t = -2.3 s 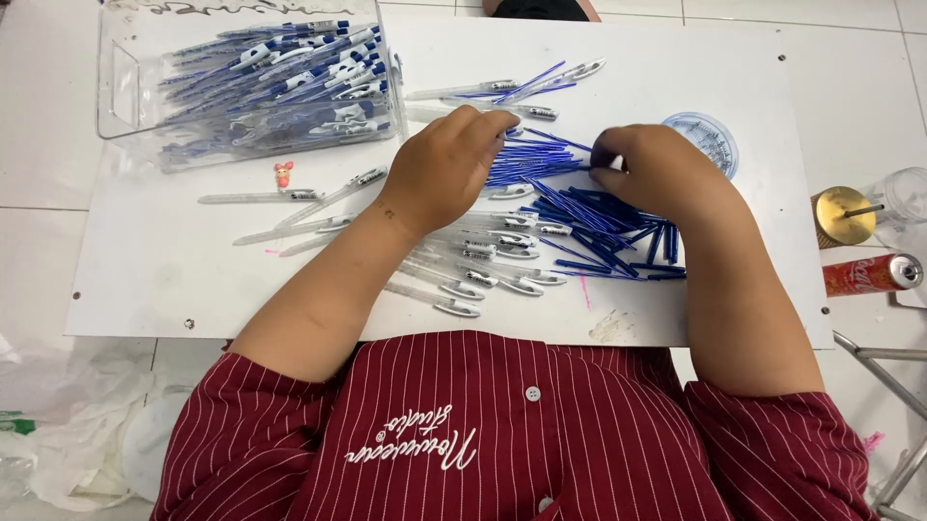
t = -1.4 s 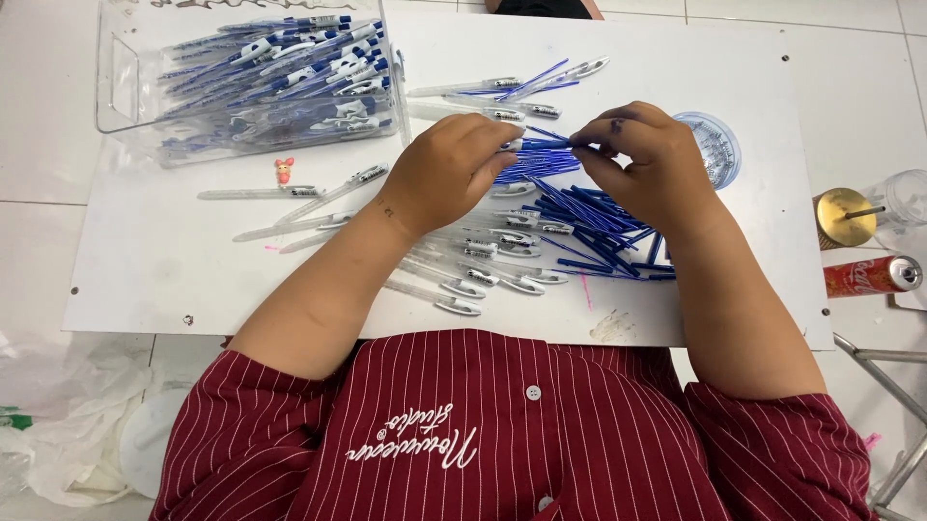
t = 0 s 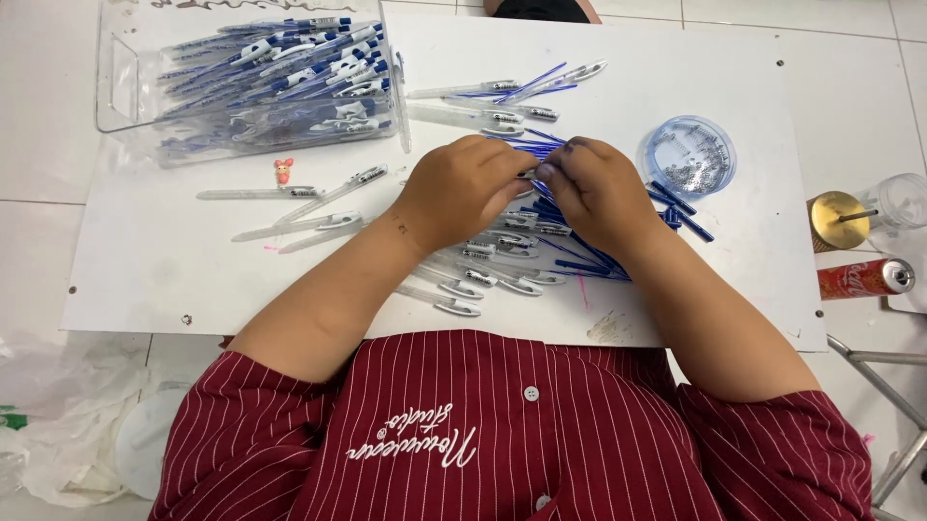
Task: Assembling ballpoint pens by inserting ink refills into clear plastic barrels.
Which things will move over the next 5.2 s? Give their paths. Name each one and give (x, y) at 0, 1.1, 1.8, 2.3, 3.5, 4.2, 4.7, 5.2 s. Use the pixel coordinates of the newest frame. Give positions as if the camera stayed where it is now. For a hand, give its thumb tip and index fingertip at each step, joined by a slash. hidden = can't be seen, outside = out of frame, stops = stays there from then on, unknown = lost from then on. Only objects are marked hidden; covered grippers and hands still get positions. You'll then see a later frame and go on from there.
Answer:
clear pen barrel with white clip: (526, 174) (345, 35) hidden hidden hidden hidden hidden hidden
clear pen barrel with white clip: hidden (472, 122) (489, 146) (499, 150) (525, 146) (504, 119) (495, 105) (502, 114)
thin blue ink refill: hidden hidden hidden hidden hidden (540, 169) (577, 91) (577, 101)
left hand: (526, 181)/(534, 159) (338, 45)/(334, 14) (450, 146)/(483, 130) (468, 142)/(487, 135) (508, 143)/(518, 135) (492, 120)/(499, 113) (480, 116)/(487, 99) (489, 123)/(496, 106)
right hand: (547, 162)/(543, 167) (676, 80)/(671, 80) (676, 164)/(680, 145) (674, 154)/(674, 130) (573, 141)/(563, 129) (560, 174)/(551, 160) (638, 96)/(624, 89) (632, 99)/(616, 96)

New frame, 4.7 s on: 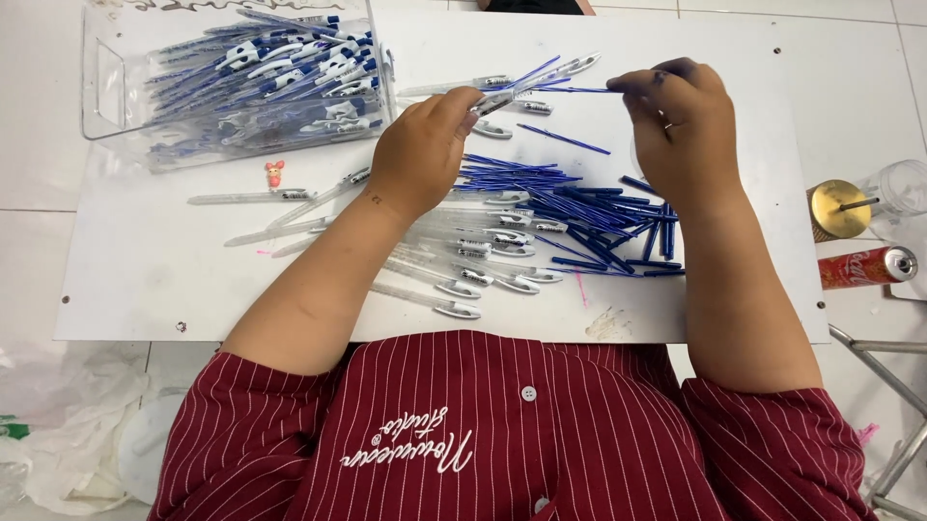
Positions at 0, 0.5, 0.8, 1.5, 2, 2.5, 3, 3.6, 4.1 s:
clear pen barrel with white clip: (485, 106) (492, 115) (509, 145) (501, 129) (513, 152) (510, 142) (485, 106) (155, 80) (155, 80)
clear pen barrel with white clip: hidden hidden (434, 111) (434, 111) (434, 111) (434, 111) (434, 111) (434, 111) (461, 119)
thin blue ink refill: (568, 90) (567, 100) (549, 142) hidden hidden hidden hidden hidden hidden
dark blue pen plunger: hidden hidden hidden (559, 152) (556, 146) (561, 133) hidden hidden hidden
left hand: (470, 117)/(477, 100) (479, 124)/(486, 107) (496, 150)/(502, 137) (487, 129)/(493, 122) (498, 156)/(507, 139) (500, 153)/(510, 134) (471, 111)/(493, 103) (473, 161)/(480, 139) (467, 166)/(475, 159)
right hand: (629, 94)/(614, 87) (622, 97)/(607, 94) (563, 151)/(553, 126) (576, 165)/(564, 145) (563, 143)/(556, 132) (572, 136)/(563, 119) (579, 131)/(566, 130) (621, 116)/(620, 105) (582, 157)/(577, 139)

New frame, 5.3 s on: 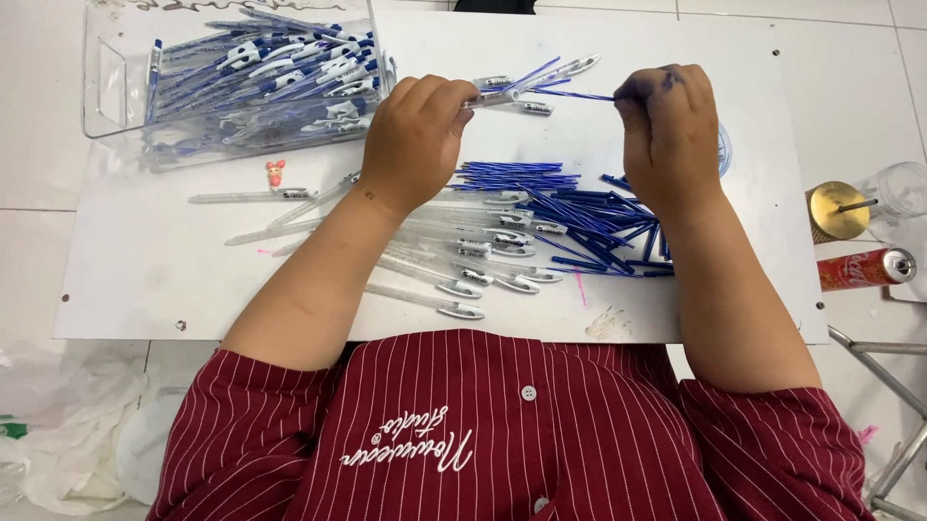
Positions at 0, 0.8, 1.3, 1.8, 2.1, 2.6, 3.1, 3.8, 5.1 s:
clear pen barrel with white clip: (484, 100) (473, 84) (488, 112) (498, 129) (510, 146) (511, 134) (516, 146) (523, 153) (342, 33)
thin blue ink refill: (571, 94) (468, 91) (479, 119) (485, 135) (498, 149) (498, 138) hidden hidden hidden
dark blue pen plunger: hidden hidden (586, 164) (571, 130) (564, 140) (567, 127) (561, 141) hidden hidden
left hand: (464, 109)/(474, 95) (465, 102)/(458, 83) (479, 128)/(481, 102) (491, 143)/(499, 115) (502, 157)/(514, 133) (497, 145)/(510, 124) (503, 151)/(514, 135) (508, 156)/(513, 149) (329, 44)/(324, 12)
right hand: (628, 94)/(622, 95) (593, 124)/(619, 59) (596, 171)/(592, 156) (578, 135)/(572, 127) (563, 147)/(562, 136) (587, 122)/(580, 113) (570, 136)/(564, 134) (585, 123)/(571, 163) (647, 84)/(639, 74)

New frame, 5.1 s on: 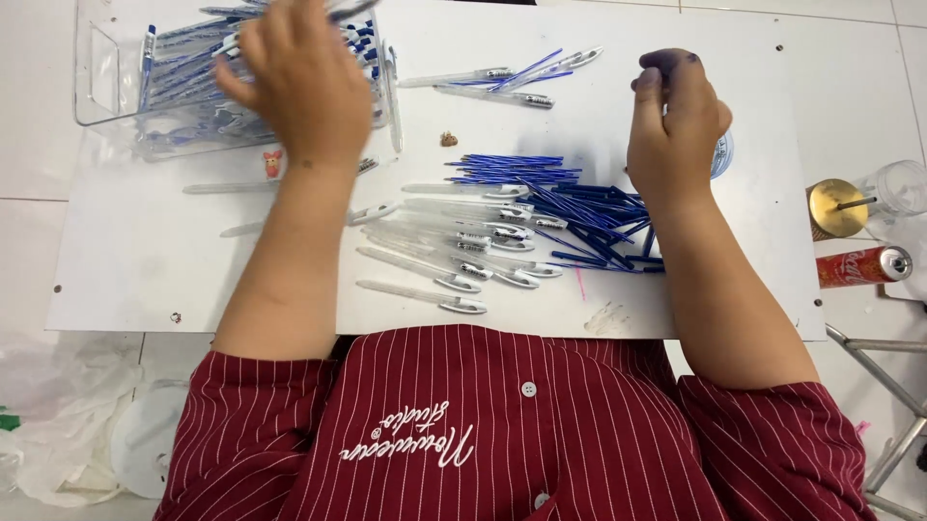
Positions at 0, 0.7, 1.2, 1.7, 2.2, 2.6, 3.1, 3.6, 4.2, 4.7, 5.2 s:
clear pen barrel with white clip: (340, 14) (185, 63) stops
clear pen barrel with white clip: (394, 104) (394, 104) (406, 80) (404, 70) (481, 83) (498, 88) (511, 105) (513, 100) (504, 93) (524, 103) (551, 114)
left hand: (327, 27)/outside (412, 137)/(432, 121) (443, 144)/(466, 141) (432, 135)/(447, 141) (440, 94)/(433, 41) (423, 83)/(411, 63) (444, 91)/(436, 77) (444, 89)/(436, 75) (439, 76)/(436, 65) (469, 90)/(458, 89) (497, 133)/(497, 131)
right hand: (654, 73)/(646, 63) (677, 110)/(689, 92) (678, 147)/(678, 128) (683, 108)/(689, 97) (638, 80)/(642, 68) (582, 121)/(589, 113) (586, 122)/(590, 116) (588, 116)/(590, 113) (587, 114)/(587, 112) (593, 114)/(597, 103) (638, 81)/(616, 88)

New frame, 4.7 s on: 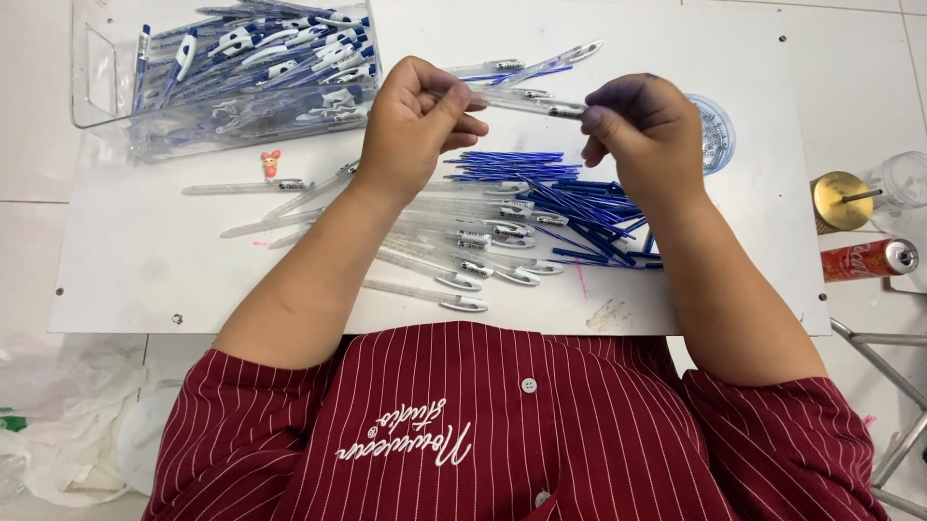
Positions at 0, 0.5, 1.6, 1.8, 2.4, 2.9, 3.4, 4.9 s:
clear pen barrel with white clip: (510, 101) (537, 111) (504, 104) (503, 105) (494, 77) (501, 89) (487, 53) (517, 104)
thin blue ink refill: hidden hidden (536, 147) (529, 146) (606, 60) (606, 68) (478, 62) (513, 107)
left hand: (463, 89)/(452, 89) (492, 133)/(492, 130) (475, 118)/(481, 106) (472, 117)/(480, 104) (459, 98)/(465, 86) (465, 107)/(472, 96) (458, 95)/(454, 83) (479, 122)/(490, 106)
right hand: (588, 112)/(592, 101) (632, 78)/(611, 85) (560, 164)/(555, 142) (564, 150)/(545, 132) (662, 55)/(641, 59) (664, 51)/(640, 60) (620, 114)/(634, 84) (615, 101)/(605, 77)

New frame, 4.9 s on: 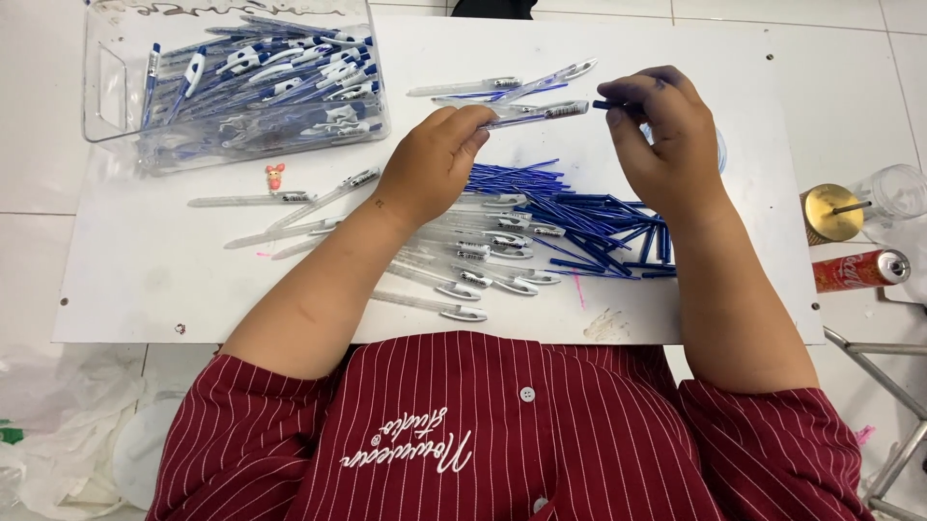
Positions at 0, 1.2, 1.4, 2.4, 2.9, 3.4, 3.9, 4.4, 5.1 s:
clear pen barrel with white clip: (519, 117) (521, 116) (519, 117) (535, 138) (526, 138) (529, 124) (529, 122) (532, 129) (245, 42)
thin blue ink refill: (514, 120) (515, 119) (515, 120) (527, 140) (521, 139) (522, 127) (522, 127) (521, 131) hidden
dark blue pen plunger: (614, 104) (630, 88) (626, 95) (593, 133) (587, 132) (602, 114) (604, 111) (590, 125) hidden
left hand: (482, 134)/(493, 119) (484, 134)/(494, 119) (484, 134)/(495, 118) (493, 143)/(513, 128) (488, 145)/(509, 127) (483, 136)/(503, 117) (486, 135)/(503, 114) (487, 136)/(506, 118) (237, 72)/(222, 56)
right hand: (613, 115)/(603, 93) (644, 92)/(666, 73) (641, 98)/(655, 77) (616, 101)/(596, 162) (600, 114)/(587, 157) (603, 117)/(591, 103) (611, 117)/(605, 112) (612, 111)/(591, 153) (683, 90)/(662, 82)

